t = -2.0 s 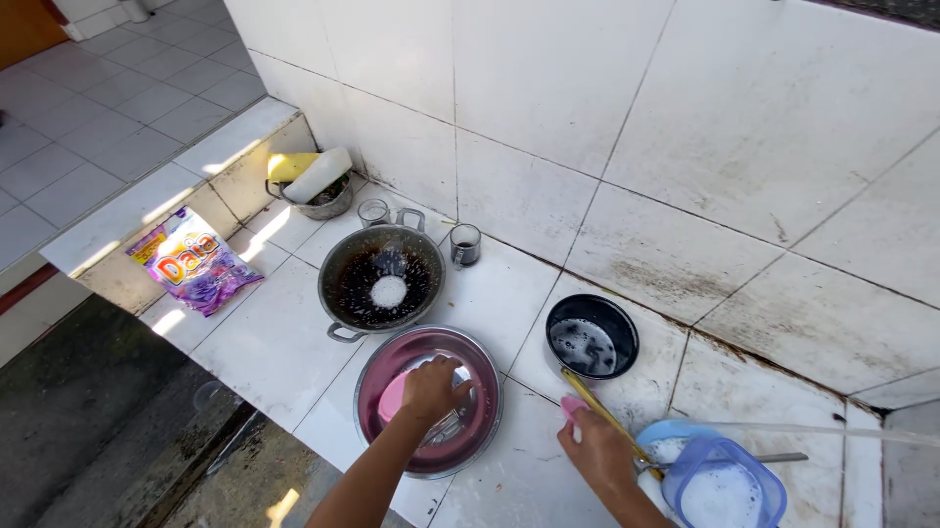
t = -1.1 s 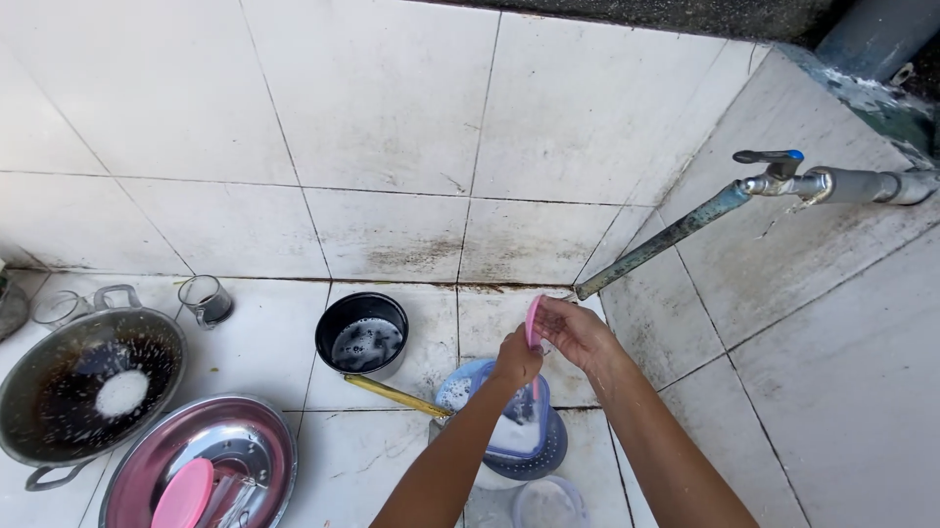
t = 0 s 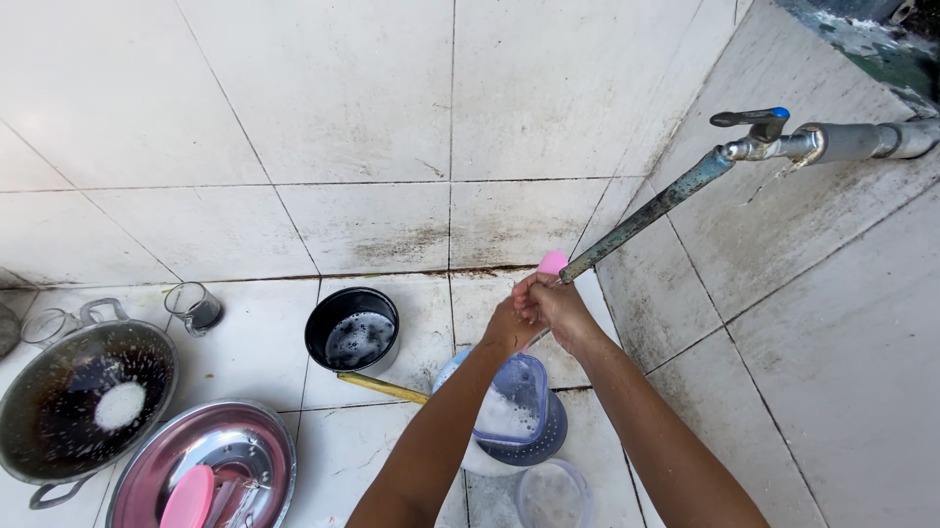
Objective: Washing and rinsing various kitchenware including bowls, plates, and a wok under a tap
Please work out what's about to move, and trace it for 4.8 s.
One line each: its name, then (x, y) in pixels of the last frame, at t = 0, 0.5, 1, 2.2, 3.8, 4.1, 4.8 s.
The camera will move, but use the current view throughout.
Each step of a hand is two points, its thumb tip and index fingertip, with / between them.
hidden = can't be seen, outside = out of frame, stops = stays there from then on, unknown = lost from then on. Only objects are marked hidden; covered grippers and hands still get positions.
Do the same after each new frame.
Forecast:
pink plastic rice spoon: (540, 287) (418, 357) (224, 471) (225, 460) stops
square translucent purple container: (508, 399) (511, 387) (458, 361) (472, 333) (500, 341) (497, 336) (485, 361)
left hand: (557, 318)/(541, 315) (424, 374)/(398, 347) (269, 456)/(240, 449) unknown
right hand: (527, 295)/(516, 290) (461, 392)/(495, 376) (452, 398)/(450, 377) (491, 341)/(484, 341) (494, 384)/(490, 380) (483, 383)/(479, 377) (504, 399)/(492, 394)

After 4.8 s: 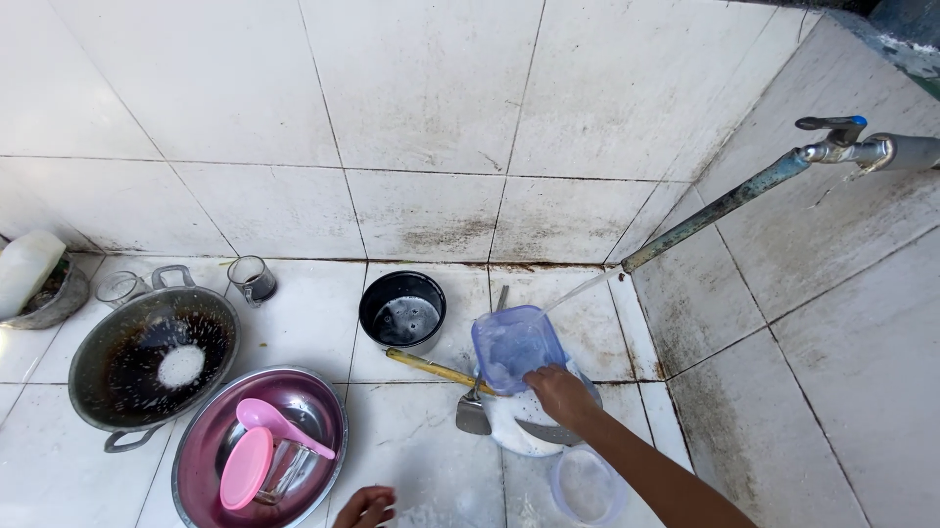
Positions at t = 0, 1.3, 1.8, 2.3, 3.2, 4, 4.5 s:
square translucent purple container: (519, 349) (516, 309) (270, 412) (258, 457) stops
small round translucent tub: (586, 485) (586, 485) (558, 327) (515, 339) (533, 335) (524, 325) (572, 343)
left hand: (383, 496)/(393, 491) (520, 300)/(492, 305) (241, 441)/(273, 428) (291, 451)/(303, 448) (539, 348)/(542, 336) (514, 295)/(539, 312) (554, 302)/(587, 345)
right hand: (537, 386)/(525, 381) (607, 448)/(603, 443) (551, 360)/(549, 351) (518, 368)/(515, 371) (552, 345)/(548, 347) (536, 297)/(521, 304) (567, 308)/(561, 329)

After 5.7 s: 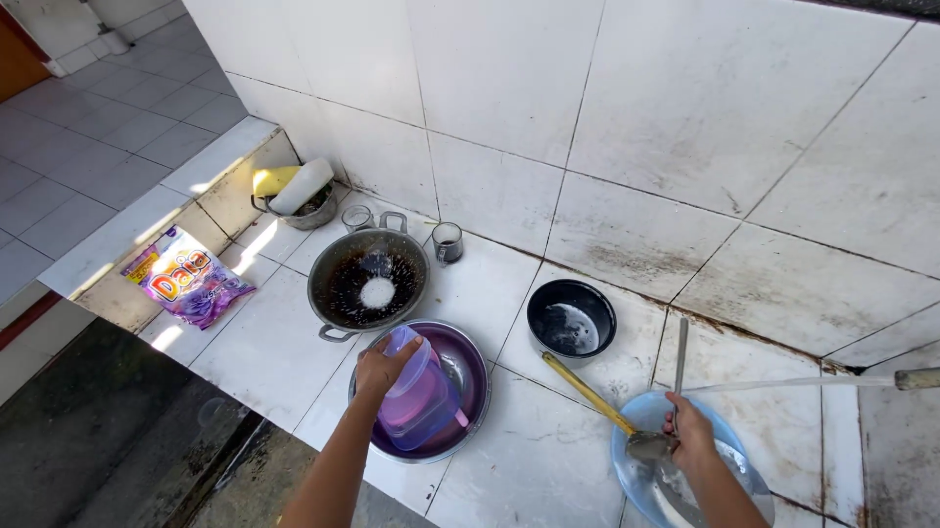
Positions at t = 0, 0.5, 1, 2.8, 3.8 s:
metal spatula: (679, 389) (755, 418) (807, 392) (464, 405) (444, 404)
skimmer with yellow handle: (629, 430) (629, 430) (629, 430) (643, 441) (720, 399)
left hand: (418, 337)/(387, 337) (518, 334)/(519, 319) (826, 402)/(845, 402) (483, 497)/(487, 487) (444, 513)/(443, 502)
right hand: (671, 397)/(664, 394) (687, 425)/(698, 419) (713, 409)/(717, 395) (601, 406)/(606, 398) (804, 378)/(780, 381)

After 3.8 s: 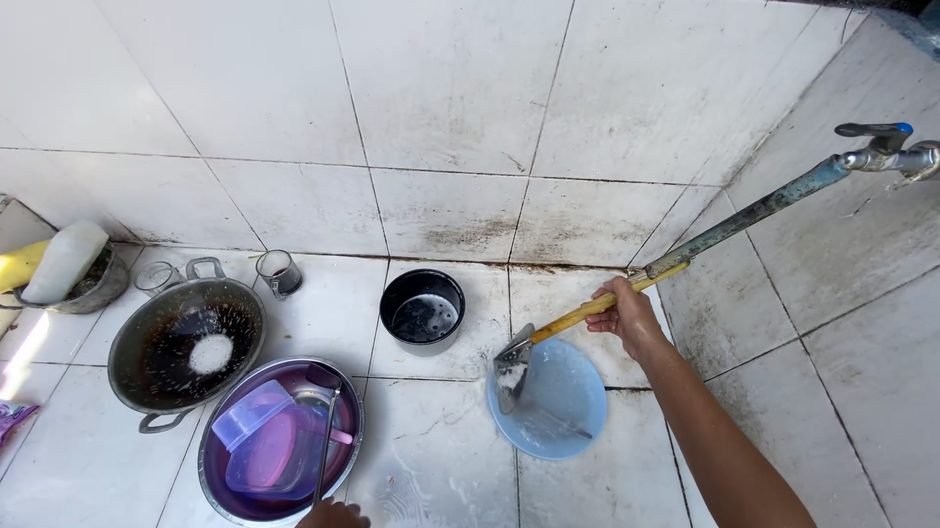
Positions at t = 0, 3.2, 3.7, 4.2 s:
metal spatula: (327, 437) hidden hidden (360, 454)
skimmer with yellow handle: (546, 331) (408, 386) (318, 411) (337, 423)
right hand: (607, 288)/(594, 297) (474, 435)/(451, 433) (395, 460)/(384, 465) (416, 476)/(371, 458)

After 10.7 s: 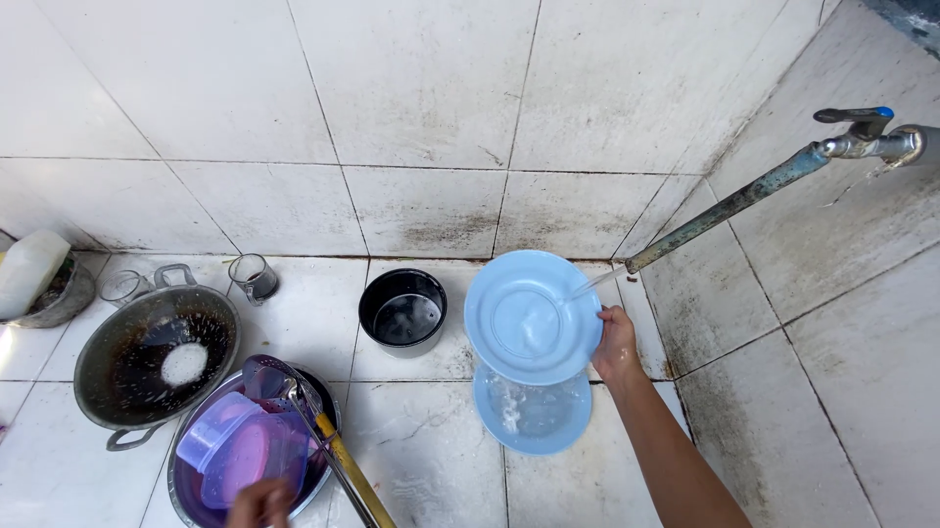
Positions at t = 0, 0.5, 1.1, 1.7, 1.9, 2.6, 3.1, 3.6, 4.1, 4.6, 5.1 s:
light blue plastic plate: (533, 317) (555, 327) (608, 342) (440, 309) (239, 352) (218, 448) stops
light blue plastic plate: (532, 400) (532, 400) (532, 400) (530, 371) (528, 334) (527, 322) (542, 335) (576, 331) (566, 370) (569, 357) (507, 335)
left hand: (285, 493)/(291, 473) (527, 339)/(522, 311) (619, 311)/(593, 286) (399, 319)/(424, 274) (205, 403)/(199, 338) (270, 465)/(203, 449) (384, 388)/(354, 355) (575, 392)/(568, 323) (535, 350)/(544, 349) (592, 327)/(579, 323) (482, 318)/(494, 299)
right hand: (599, 313)/(591, 309) (558, 279)/(550, 265) (553, 430)/(539, 434) (517, 406)/(510, 388) (523, 300)/(534, 288) (568, 278)/(587, 307) (599, 302)/(596, 311) (624, 285)/(606, 291) (563, 258)/(568, 270) (564, 277)/(559, 295) (554, 279)/(545, 270)

